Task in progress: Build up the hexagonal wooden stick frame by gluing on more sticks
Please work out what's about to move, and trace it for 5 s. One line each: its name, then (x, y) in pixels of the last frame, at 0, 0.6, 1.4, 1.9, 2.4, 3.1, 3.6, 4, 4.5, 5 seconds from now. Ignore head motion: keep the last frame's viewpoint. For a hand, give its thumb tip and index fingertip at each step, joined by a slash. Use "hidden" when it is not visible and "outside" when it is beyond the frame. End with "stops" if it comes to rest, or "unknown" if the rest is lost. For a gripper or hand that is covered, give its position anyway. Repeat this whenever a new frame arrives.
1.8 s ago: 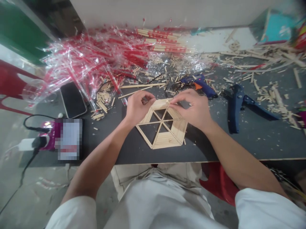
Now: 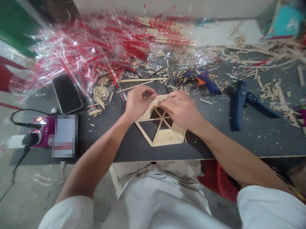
left hand: (153, 95)/(155, 95) (163, 101)/(162, 102) (166, 104)/(164, 108) (163, 100)/(163, 102) (155, 93)/(156, 95) (154, 93)/(156, 96) (164, 103)/(163, 103) (161, 100)/(160, 101) (162, 100)/(161, 102) (155, 94)/(157, 97)
right hand: (162, 105)/(157, 108) (172, 97)/(167, 99) (172, 98)/(167, 100) (172, 98)/(168, 100) (164, 104)/(163, 106) (193, 84)/(189, 93) (191, 86)/(190, 90) (198, 81)/(197, 93) (191, 87)/(188, 89) (193, 84)/(200, 75)

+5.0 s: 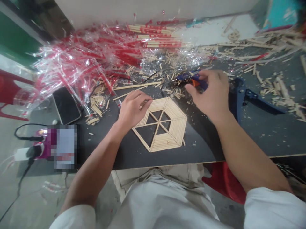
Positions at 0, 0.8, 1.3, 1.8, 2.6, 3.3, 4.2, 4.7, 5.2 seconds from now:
blue hot glue gun with orange trigger: (196, 80) (195, 71) (173, 85) (169, 88) (170, 88) (185, 82) (185, 82) (194, 74) (194, 79)
left hand: (150, 100)/(151, 102) (147, 100)/(150, 102) (146, 100)/(150, 102) (146, 101)/(149, 102) (145, 101)/(149, 103) (147, 100)/(150, 103) (147, 100)/(150, 102) (147, 99)/(149, 102) (141, 102)/(136, 107)
right hand: (187, 86)/(193, 77) (185, 87)/(194, 75) (175, 96)/(174, 84) (174, 96)/(171, 86) (176, 95)/(170, 86) (189, 91)/(185, 80) (189, 91)/(185, 83) (193, 88)/(195, 74) (180, 97)/(183, 92)

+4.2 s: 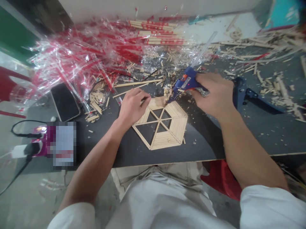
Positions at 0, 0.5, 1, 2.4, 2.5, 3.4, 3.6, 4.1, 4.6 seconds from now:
hexagonal wooden stick frame: (159, 121) (159, 121) (159, 121) (164, 125) (164, 125) (164, 126) (163, 126) (163, 125) (163, 122)
blue hot glue gun with orange trigger: (187, 80) (196, 72) (197, 77) stops
left hand: (148, 98)/(150, 100) (148, 97)/(150, 100) (142, 100)/(137, 105) (153, 119)/(149, 99) (152, 118)/(149, 101) (152, 117)/(150, 104) (152, 117)/(150, 104) (154, 117)/(149, 100) (154, 114)/(151, 101)
right hand: (191, 90)/(187, 81) (194, 86)/(197, 72) (181, 95)/(184, 90) (163, 111)/(162, 103) (162, 112)/(160, 110) (162, 112)/(163, 118) (161, 112)/(163, 119) (183, 92)/(177, 95) (180, 93)/(178, 99)

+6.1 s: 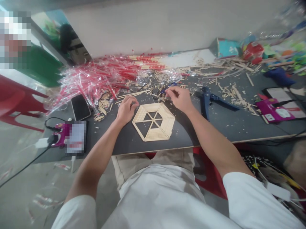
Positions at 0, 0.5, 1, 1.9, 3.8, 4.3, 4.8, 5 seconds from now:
left hand: (137, 104)/(138, 104) (145, 111)/(144, 105) stops
right hand: (166, 91)/(166, 93) (150, 113)/(149, 112) (149, 111)/(151, 112) (154, 104)/(156, 106) (167, 90)/(172, 97) (166, 92)/(173, 98) (171, 87)/(174, 93) (171, 90)/(176, 81)

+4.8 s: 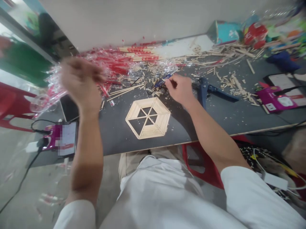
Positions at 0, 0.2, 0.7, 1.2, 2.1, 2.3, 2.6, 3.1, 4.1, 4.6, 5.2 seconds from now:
blue hot glue gun with orange trigger: (167, 78) (167, 78) (168, 83) (173, 80) (178, 79) stops
long thin wooden stick: (122, 94) (122, 94) (125, 93) (125, 94) (139, 100) (140, 97) (150, 83) (149, 89) (147, 99) (147, 97) (148, 96)
left hand: (89, 63)/(91, 63) (118, 91)/(120, 91) (121, 97)/(121, 97) (118, 97)/(121, 97) (140, 102)/(141, 100) (133, 98)/(136, 98) (134, 105)/(132, 99) (130, 112)/(139, 102) (131, 107)/(141, 102) (136, 101)/(139, 101) (135, 102)/(136, 103)
right hand: (164, 81)/(168, 88) (166, 84)/(171, 74) (170, 89)/(173, 78) (171, 85)/(177, 77) (146, 102)/(143, 100) (153, 95)/(150, 96) (161, 88)/(160, 89) (158, 92)/(157, 93) (155, 99)/(154, 101) (154, 97)/(154, 97) (153, 98)/(157, 96)

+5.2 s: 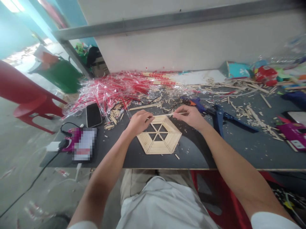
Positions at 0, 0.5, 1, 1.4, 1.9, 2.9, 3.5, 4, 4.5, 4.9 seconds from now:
long thin wooden stick: (170, 114) (168, 122) (168, 123) (165, 123) (167, 123) (166, 124) (167, 124) (168, 124) (165, 122) (166, 117)
left hand: (153, 117)/(153, 118) (150, 124)/(154, 118) (151, 125)/(152, 119) (151, 125)/(153, 120) (154, 122)/(154, 120) (154, 121)/(155, 121) (156, 119)/(156, 120) (161, 126)/(161, 127) stops
right hand: (172, 116)/(175, 115) (172, 123)/(174, 124) (171, 122)/(175, 123) (171, 123)/(174, 123) (171, 125)/(175, 125) (172, 125)/(172, 125) (173, 125)/(173, 126) (173, 125)/(173, 125) (167, 124)/(165, 125) (165, 125)/(164, 125)

